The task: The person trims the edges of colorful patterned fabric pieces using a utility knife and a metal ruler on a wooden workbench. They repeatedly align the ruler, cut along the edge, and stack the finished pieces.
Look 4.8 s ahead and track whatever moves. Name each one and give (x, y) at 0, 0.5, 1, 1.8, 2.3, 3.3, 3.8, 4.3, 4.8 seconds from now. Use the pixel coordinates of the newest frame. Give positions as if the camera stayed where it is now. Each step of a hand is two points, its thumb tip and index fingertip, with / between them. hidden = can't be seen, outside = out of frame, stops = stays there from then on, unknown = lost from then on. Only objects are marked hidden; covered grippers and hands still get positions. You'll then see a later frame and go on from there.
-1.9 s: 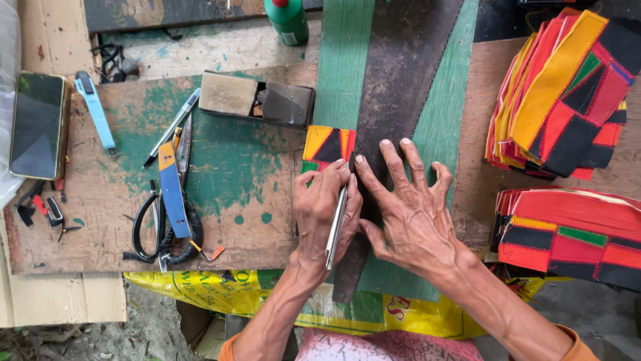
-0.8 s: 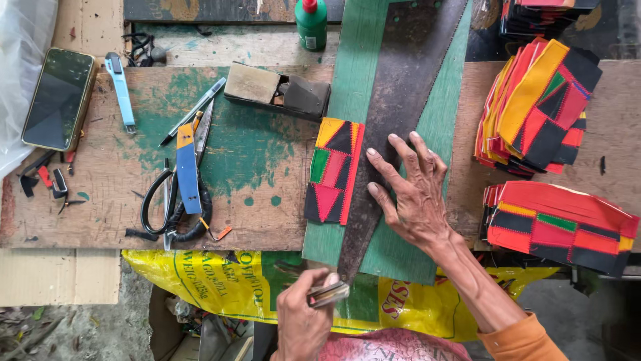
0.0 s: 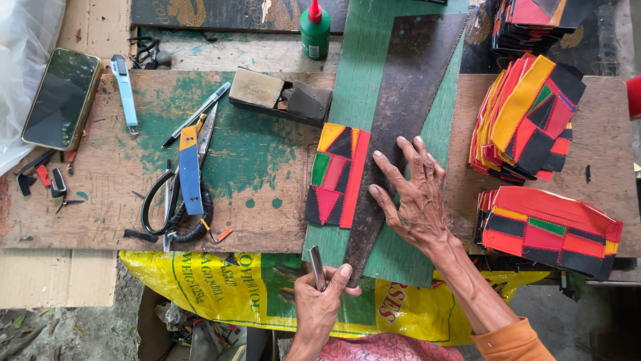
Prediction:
silver metal utility knife: (317, 270) (317, 270) (319, 270) (318, 270) (320, 269) (304, 279) (316, 225) (343, 187) (350, 191)
dark rusty saw blade: (405, 113) (405, 113) (405, 111) (406, 110) (405, 111) (405, 105) (404, 101) stops
left hand: (346, 267)/(350, 282) (346, 265)/(352, 283) (348, 267)/(352, 283) (350, 268)/(352, 279) (350, 267)/(351, 280) (335, 257)/(327, 238) (336, 197)/(335, 182) (358, 164)/(355, 151) (365, 165)/(361, 154)
right hand: (374, 190)/(378, 156) (374, 189)/(378, 153) (374, 189)/(379, 154) (374, 189)/(378, 154) (375, 190)/(378, 154) (366, 213)/(380, 149) (369, 211)/(378, 147) stops

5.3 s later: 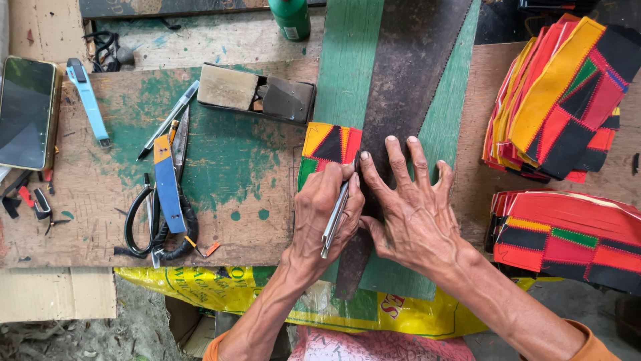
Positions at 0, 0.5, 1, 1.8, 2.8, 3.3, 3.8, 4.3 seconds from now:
silver metal utility knife: (335, 213) (328, 289) (327, 292) (328, 211) (342, 229) (333, 291) (332, 291) (321, 209)
left hand: (357, 183)/(349, 177) (344, 253)/(338, 237) (341, 256)/(338, 246) (348, 182)/(343, 168) (358, 196)/(350, 192) (346, 254)/(340, 243) (343, 259)/(339, 249) (340, 187)/(337, 171)

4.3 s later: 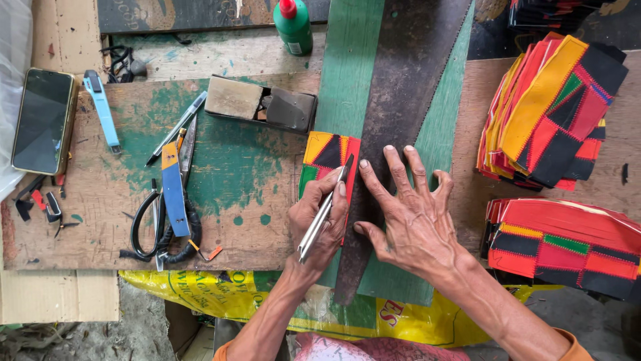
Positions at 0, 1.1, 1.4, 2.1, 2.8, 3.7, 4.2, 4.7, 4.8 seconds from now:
silver metal utility knife: (322, 214) (346, 215) (344, 214) (280, 299) (248, 310) (263, 302) (311, 274) (319, 280) (320, 279)
dark rusty saw blade: (396, 108) (399, 106) (398, 108) (397, 124) (407, 128) (414, 128) stops
colorful patchwork fabric piece: (324, 170) (324, 170) (324, 170) (324, 170) (324, 170) (350, 221) (359, 246) stops
left hand: (341, 192)/(339, 177) (362, 189)/(354, 191) (360, 185)/(351, 185) (301, 264)/(297, 249) (265, 276)/(264, 266) (279, 273)/(278, 261) (327, 249)/(321, 240) (332, 252)/(324, 246) (335, 252)/(326, 247)
right hand: (363, 229)/(363, 164) (368, 225)/(365, 163) (368, 226)/(365, 162) (374, 195)/(363, 165) (363, 170)/(359, 143) (339, 219)/(341, 169) (368, 217)/(362, 198) (374, 215)/(355, 202) (374, 215)/(355, 202)

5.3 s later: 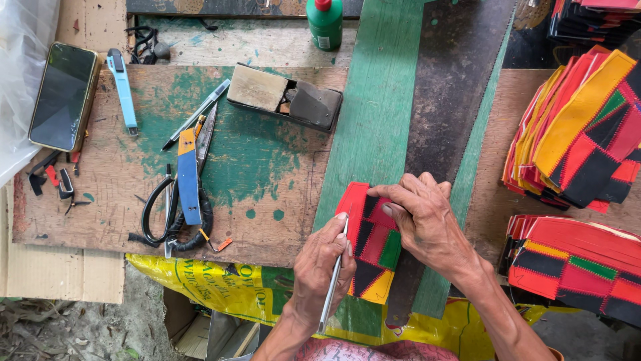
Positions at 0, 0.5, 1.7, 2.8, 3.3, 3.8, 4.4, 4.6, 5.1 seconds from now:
silver metal utility knife: (334, 274) (339, 273) (334, 280) (337, 271) (340, 271) (343, 270) (337, 271) (321, 290) (336, 272)

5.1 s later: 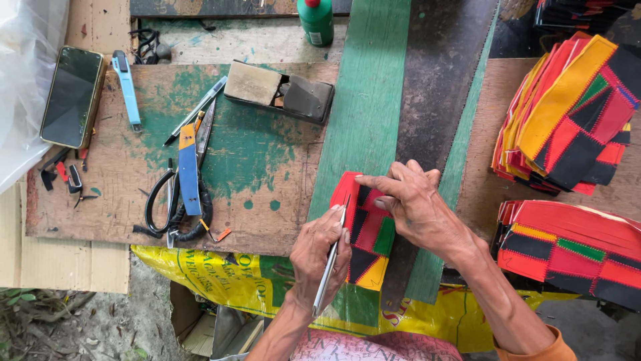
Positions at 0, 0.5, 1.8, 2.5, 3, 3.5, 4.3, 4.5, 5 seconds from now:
silver metal utility knife: (332, 259) (338, 261) (346, 256) (329, 265) (334, 257) (337, 255) (344, 254) (345, 254) (348, 246)
left hand: (344, 235)/(339, 228) (345, 238)/(344, 228) (355, 234)/(352, 223) (345, 237)/(341, 232) (349, 227)/(343, 222) (350, 230)/(347, 221) (352, 232)/(351, 225) stops

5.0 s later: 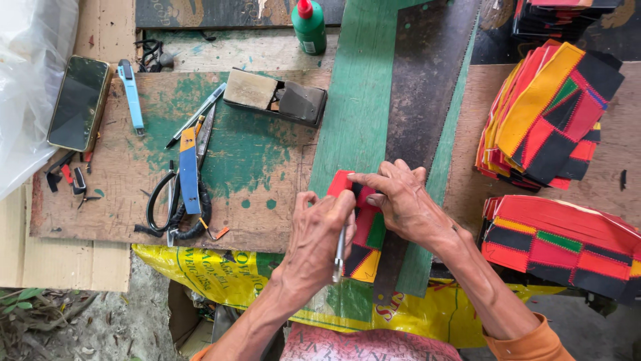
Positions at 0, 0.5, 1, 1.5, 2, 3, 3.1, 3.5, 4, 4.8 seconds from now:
silver metal utility knife: (342, 241) (333, 246) (336, 255) (326, 250) (329, 252) (331, 250) (332, 248) (332, 247) (264, 287) (322, 259)
colorful patchwork fabric piece: (364, 226) (361, 224) (362, 227) (358, 223) (360, 225) (361, 225) (361, 224) (360, 225) (371, 229) (548, 266)
left hand: (349, 228)/(345, 221) (347, 229)/(343, 222) (347, 233)/(345, 224) (337, 233)/(333, 221) (343, 224)/(339, 219) (345, 222)/(341, 216) (345, 221)/(341, 215) (345, 222)/(340, 222) (297, 255)/(292, 240) (344, 240)/(334, 223)
right hand: (374, 200)/(352, 177) (373, 200)/(352, 179) (377, 201)/(352, 178) (374, 200)/(350, 177) (376, 201)/(351, 177) (376, 200)/(353, 176) (378, 199)/(353, 176) (377, 201)/(352, 178) (395, 210)/(384, 181) (346, 303)/(334, 309)

